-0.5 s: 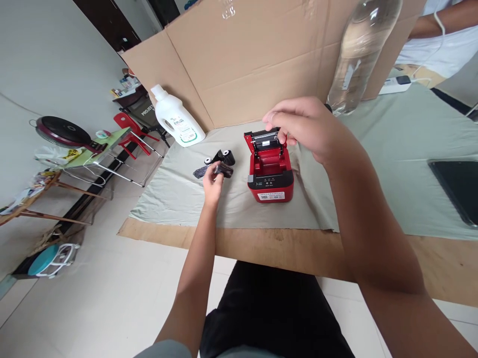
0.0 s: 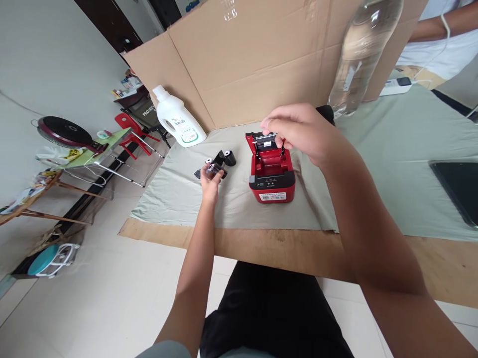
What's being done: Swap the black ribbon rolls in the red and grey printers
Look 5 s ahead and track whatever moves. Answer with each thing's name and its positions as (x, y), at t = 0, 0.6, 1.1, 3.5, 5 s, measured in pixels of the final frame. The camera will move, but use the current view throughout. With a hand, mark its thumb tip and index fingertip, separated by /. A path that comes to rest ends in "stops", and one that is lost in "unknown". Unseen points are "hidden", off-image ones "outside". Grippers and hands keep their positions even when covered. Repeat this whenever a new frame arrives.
black ribbon roll: (214, 170) (224, 169) (229, 171) stops
black ribbon roll with white strip: (208, 162) (208, 162) (199, 161) (267, 167) hidden
left hand: (222, 170)/(212, 164) (230, 172)/(221, 155) (206, 159)/(206, 155) (260, 178)/(271, 178) (258, 174)/(254, 160)
right hand: (261, 126)/(266, 136) (258, 130)/(263, 136) (252, 136)/(255, 141) (274, 140)/(276, 150) (285, 162)/(275, 157)

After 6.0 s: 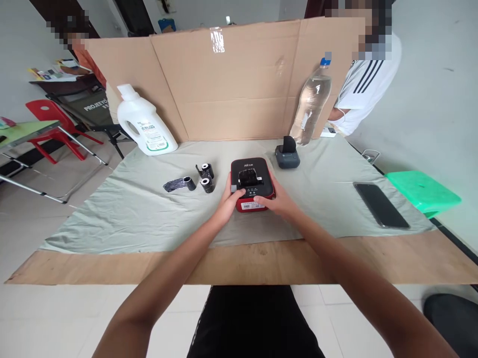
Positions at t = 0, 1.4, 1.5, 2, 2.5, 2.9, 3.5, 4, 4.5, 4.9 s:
red printer with black lid: (251, 185) (248, 150) stops
small grey printer: (287, 155) (270, 176) (263, 184) (260, 192) (261, 193) (260, 194) (262, 191) (261, 194) stops
black ribbon roll: hidden hidden hidden hidden hidden hidden hidden hidden (263, 180) (242, 184)
left hand: (243, 188)/(233, 170) (255, 201)/(250, 180) (252, 198)/(249, 180) (246, 205)/(252, 188) (244, 206)/(252, 191) (246, 199)/(253, 183) (251, 208)/(259, 186) (249, 205)/(259, 187) (239, 195)/(244, 182) (237, 186)/(238, 185)
right hand: (253, 198)/(261, 167) (264, 188)/(281, 169) (257, 196)/(275, 177) (251, 209)/(273, 182) (252, 208)/(272, 183) (272, 189)/(271, 185) (277, 179)/(269, 174) (266, 181)/(263, 183) (267, 184)/(265, 179) (245, 189)/(243, 184)

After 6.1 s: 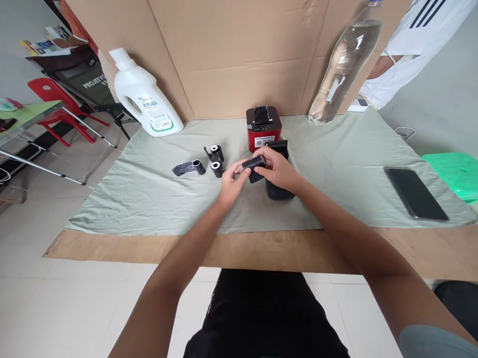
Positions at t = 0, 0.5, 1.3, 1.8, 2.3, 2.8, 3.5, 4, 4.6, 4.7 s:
black ribbon roll: (253, 164) (257, 172) (254, 173) (253, 174) (251, 172) (247, 170) (246, 172) (180, 142) (195, 152) (195, 152)
left hand: (250, 168)/(249, 161) (260, 185)/(252, 152) (260, 184)/(253, 164) (256, 185)/(252, 166) (250, 181)/(248, 164) (252, 174)/(245, 163) (244, 179)/(246, 168) (179, 140)/(175, 135) (200, 139)/(197, 143) (216, 158)/(211, 156)
right hand: (254, 170)/(255, 161) (257, 173)/(254, 160) (261, 170)/(259, 160) (256, 171)/(255, 164) (259, 168)/(260, 159) (248, 177)/(239, 166) (248, 170)/(250, 164) (225, 224)/(217, 213) stops

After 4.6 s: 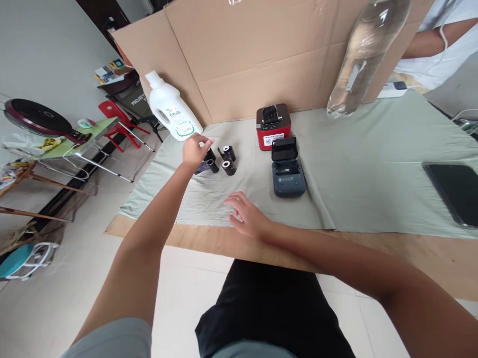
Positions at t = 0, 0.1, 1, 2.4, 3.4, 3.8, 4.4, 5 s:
black ribbon roll: (229, 168) (229, 168) (285, 159) (286, 166) hidden hidden hidden hidden
left hand: (213, 141)/(211, 145) (227, 157)/(223, 156) (275, 177)/(279, 174) (277, 185)/(282, 186) (283, 168)/(288, 166) (283, 169)/(287, 167) (277, 187)/(289, 191) (283, 175)/(270, 185)
right hand: (230, 217)/(223, 207) (230, 218)/(223, 208) (281, 167)/(280, 163) (287, 167)/(283, 161) (291, 149)/(287, 147) (291, 148)/(285, 146) (293, 171)/(291, 168) (298, 173)/(294, 164)

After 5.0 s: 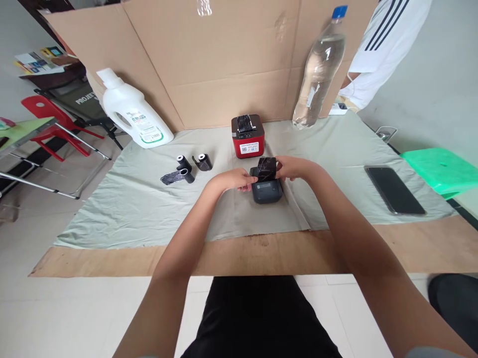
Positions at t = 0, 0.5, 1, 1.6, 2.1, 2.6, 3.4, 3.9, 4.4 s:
red printer with black lid: (247, 136) (247, 136) (247, 136) (247, 136) (250, 173) (251, 174) (249, 172) (250, 173) (250, 180)
small grey printer: (266, 185) (261, 181) (279, 131) stops
left hand: (260, 182)/(248, 192) (250, 195)/(248, 201) (252, 197)/(245, 205) (236, 136)/(236, 127) (235, 193)/(230, 170) (230, 193)/(234, 185) (231, 191)/(237, 181) (235, 193)/(239, 180) (241, 201)/(247, 187)
right hand: (273, 179)/(269, 171) (258, 198)/(278, 166) (271, 147)/(293, 123) (244, 149)/(253, 128) (249, 194)/(264, 165) (253, 196)/(268, 164) (256, 193)/(265, 164) (255, 192)/(263, 166) (267, 160)/(264, 137)

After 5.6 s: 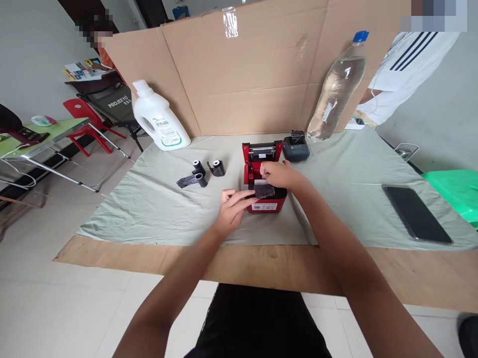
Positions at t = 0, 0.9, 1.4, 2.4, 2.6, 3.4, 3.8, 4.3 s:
black ribbon roll with white strip: (261, 182) (254, 170) (232, 190) (235, 195) (237, 200) (236, 196) (234, 195) (232, 191)
left hand: (243, 205)/(257, 201) (226, 192)/(230, 190) (220, 190)/(224, 189) (242, 208)/(234, 184) (243, 210)/(237, 187) (240, 205)/(234, 187) (236, 201)/(235, 188) (230, 198)/(230, 181)
right hand: (270, 180)/(261, 181) (261, 175)/(251, 169) (237, 193)/(227, 190) (241, 198)/(229, 180) (247, 201)/(230, 190) (254, 191)/(244, 186) (245, 193)/(238, 186) (231, 196)/(227, 185)

